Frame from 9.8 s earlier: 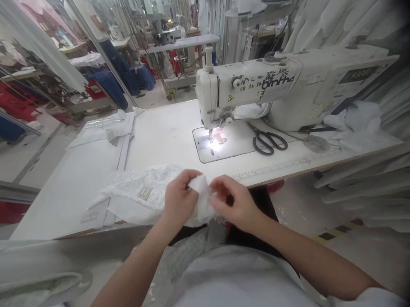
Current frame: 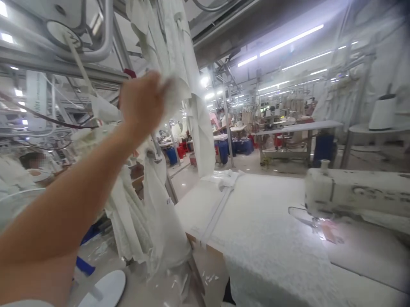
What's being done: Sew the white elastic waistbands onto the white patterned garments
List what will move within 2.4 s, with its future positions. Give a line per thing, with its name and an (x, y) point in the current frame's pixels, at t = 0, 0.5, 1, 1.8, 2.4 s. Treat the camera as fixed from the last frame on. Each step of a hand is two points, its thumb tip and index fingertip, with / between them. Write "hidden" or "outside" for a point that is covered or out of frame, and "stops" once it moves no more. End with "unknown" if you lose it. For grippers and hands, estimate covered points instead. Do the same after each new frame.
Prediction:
white elastic waistband strip: (170, 92) outside outside outside outside
left hand: (174, 93)/(165, 103) outside outside outside outside

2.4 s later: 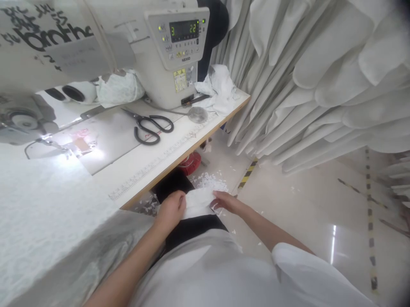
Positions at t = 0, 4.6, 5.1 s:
white leopard-patterned garment piece: (42, 217) outside outside
white elastic waistband strip: (199, 203) (84, 220) (98, 218)
left hand: (183, 198)/(185, 199) (37, 183)/(48, 186) (42, 179)/(53, 183)

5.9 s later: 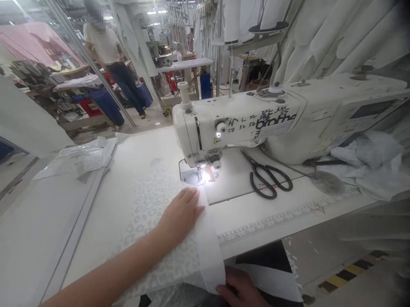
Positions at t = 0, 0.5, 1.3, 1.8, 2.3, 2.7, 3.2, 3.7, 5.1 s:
white leopard-patterned garment piece: (163, 235) (162, 232) (158, 225) (160, 227) (162, 212) (163, 214) (149, 231) (153, 223) (166, 228)
white elastic waistband strip: (208, 239) (208, 231) (212, 239) (208, 233) (210, 233) (212, 234) (208, 238) (204, 224) (216, 234)
left hand: (201, 205)/(202, 195) (200, 195)/(202, 183) (205, 219)/(207, 200) (199, 191)/(200, 178) (196, 212)/(196, 192) (199, 214)/(200, 193) (201, 226)/(202, 204) (195, 192)/(196, 177) outside
right hand: (217, 286)/(222, 296) (217, 267)/(218, 280) (223, 284)/(217, 287) (223, 274)/(221, 287) (226, 277)/(229, 292) (227, 279)/(230, 288) (227, 284)/(219, 287) (213, 217)/(209, 227) outside

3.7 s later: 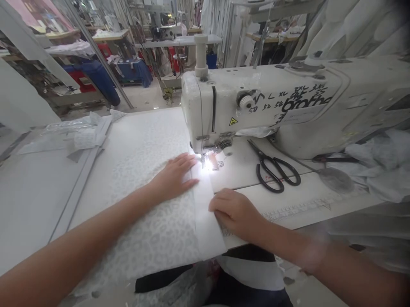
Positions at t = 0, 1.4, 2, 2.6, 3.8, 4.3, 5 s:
white leopard-patterned garment piece: (151, 209) (166, 216) (165, 221) (150, 208) (149, 157) (150, 149) (152, 212)
white elastic waistband strip: (206, 213) (218, 224) (219, 228) (213, 225) (187, 142) (186, 135) (151, 177)
left hand: (198, 180)/(199, 164) outside outside (205, 229)/(209, 208) (194, 181)/(203, 175) (193, 173)/(199, 166) (171, 223)/(160, 228)
right hand: (217, 207)/(212, 217) outside outside (241, 291)/(235, 304) (208, 176)/(205, 178) (208, 175)/(203, 172) (212, 186)/(206, 171)

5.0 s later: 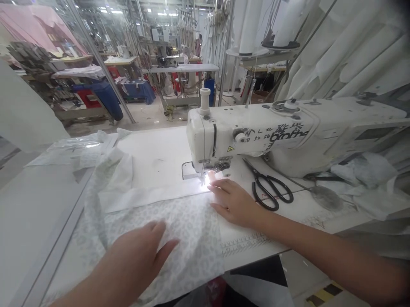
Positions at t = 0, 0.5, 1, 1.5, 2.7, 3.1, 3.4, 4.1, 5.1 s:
white leopard-patterned garment piece: (157, 230) (154, 226) (158, 228) (157, 228) (160, 230) (154, 231) (157, 235) outside outside
white elastic waistband strip: (157, 195) (148, 195) (150, 194) (151, 195) (155, 185) (145, 186) (149, 195) (141, 300) outside
black scissors: (267, 186) (267, 186) (267, 186) (267, 186) (267, 186) (265, 185) (277, 207) outside outside
left hand: (175, 241)/(163, 247) (201, 208)/(204, 189) (203, 210)/(206, 188) (204, 210)/(206, 188) (200, 197)/(204, 182) (196, 174)/(196, 176) (196, 177)/(194, 180) outside/(235, 291) outside
right hand: (213, 204)/(208, 190) (210, 200)/(206, 194) (210, 201)/(205, 188) (211, 203)/(206, 189) (221, 193)/(215, 191) (268, 194)/(273, 191) (274, 220)/(283, 225) outside outside

